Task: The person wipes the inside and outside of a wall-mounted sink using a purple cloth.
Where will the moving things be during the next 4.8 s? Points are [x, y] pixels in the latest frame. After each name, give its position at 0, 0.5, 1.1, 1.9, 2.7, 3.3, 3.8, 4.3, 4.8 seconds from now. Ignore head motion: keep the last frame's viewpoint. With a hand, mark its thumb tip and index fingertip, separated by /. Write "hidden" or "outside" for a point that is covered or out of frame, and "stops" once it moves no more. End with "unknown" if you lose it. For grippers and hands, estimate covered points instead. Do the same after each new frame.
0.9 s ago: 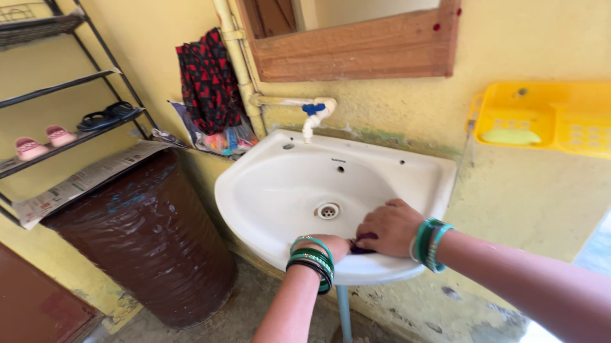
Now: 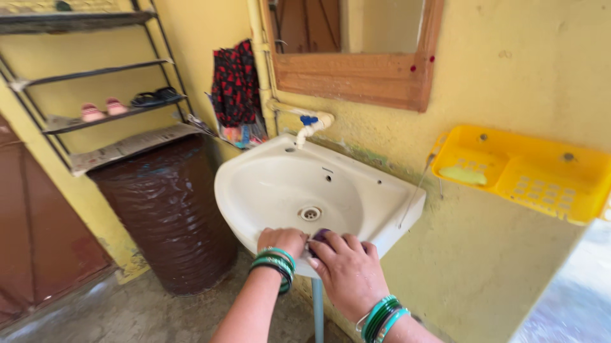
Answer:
purple cloth: [320, 238] [358, 204] [364, 183] [282, 151] [269, 183] [308, 221] [334, 241] [322, 232] [289, 234]
left hand: [304, 234]/[301, 246] [307, 233]/[296, 255] [257, 219]/[263, 223] [247, 210]/[253, 196] [241, 203]/[251, 194] [241, 202]/[250, 198] [244, 203]/[252, 201] [245, 203]/[252, 195] [244, 203]/[252, 194]
right hand: [314, 262]/[313, 244] [350, 216]/[372, 200] [346, 191]/[367, 172] [280, 155]/[290, 143] [271, 198]/[260, 181] [297, 226]/[290, 215] [324, 245]/[319, 234] [312, 239]/[307, 219] [285, 234]/[279, 220]

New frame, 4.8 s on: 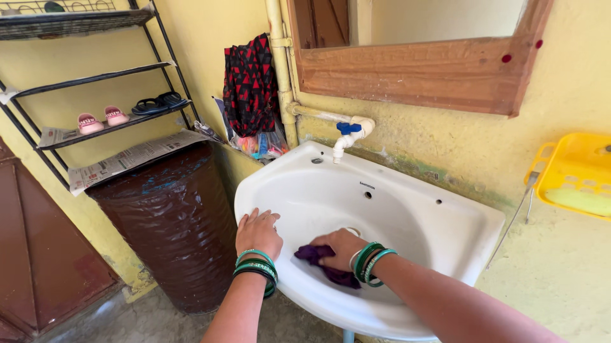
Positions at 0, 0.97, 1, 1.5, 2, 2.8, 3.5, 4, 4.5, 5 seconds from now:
purple cloth: [327, 263] [298, 208] [296, 209] [246, 203] [284, 218] [417, 285] [453, 247] [421, 297] [361, 290] [267, 263]
left hand: [271, 228]/[277, 216] [277, 228]/[280, 216] [277, 228]/[280, 216] [268, 209]/[263, 192] [267, 206]/[256, 191] [342, 272]/[322, 275] [380, 291]/[367, 303] [353, 283]/[350, 281] [321, 261]/[332, 274] [250, 229]/[268, 233]
right hand: [323, 264]/[312, 246] [294, 227]/[304, 205] [293, 226]/[302, 203] [258, 227]/[254, 216] [259, 225]/[265, 216] [352, 307]/[360, 298] [397, 274]/[400, 272] [410, 342]/[380, 321] [371, 340]/[352, 334] [263, 294]/[271, 287]

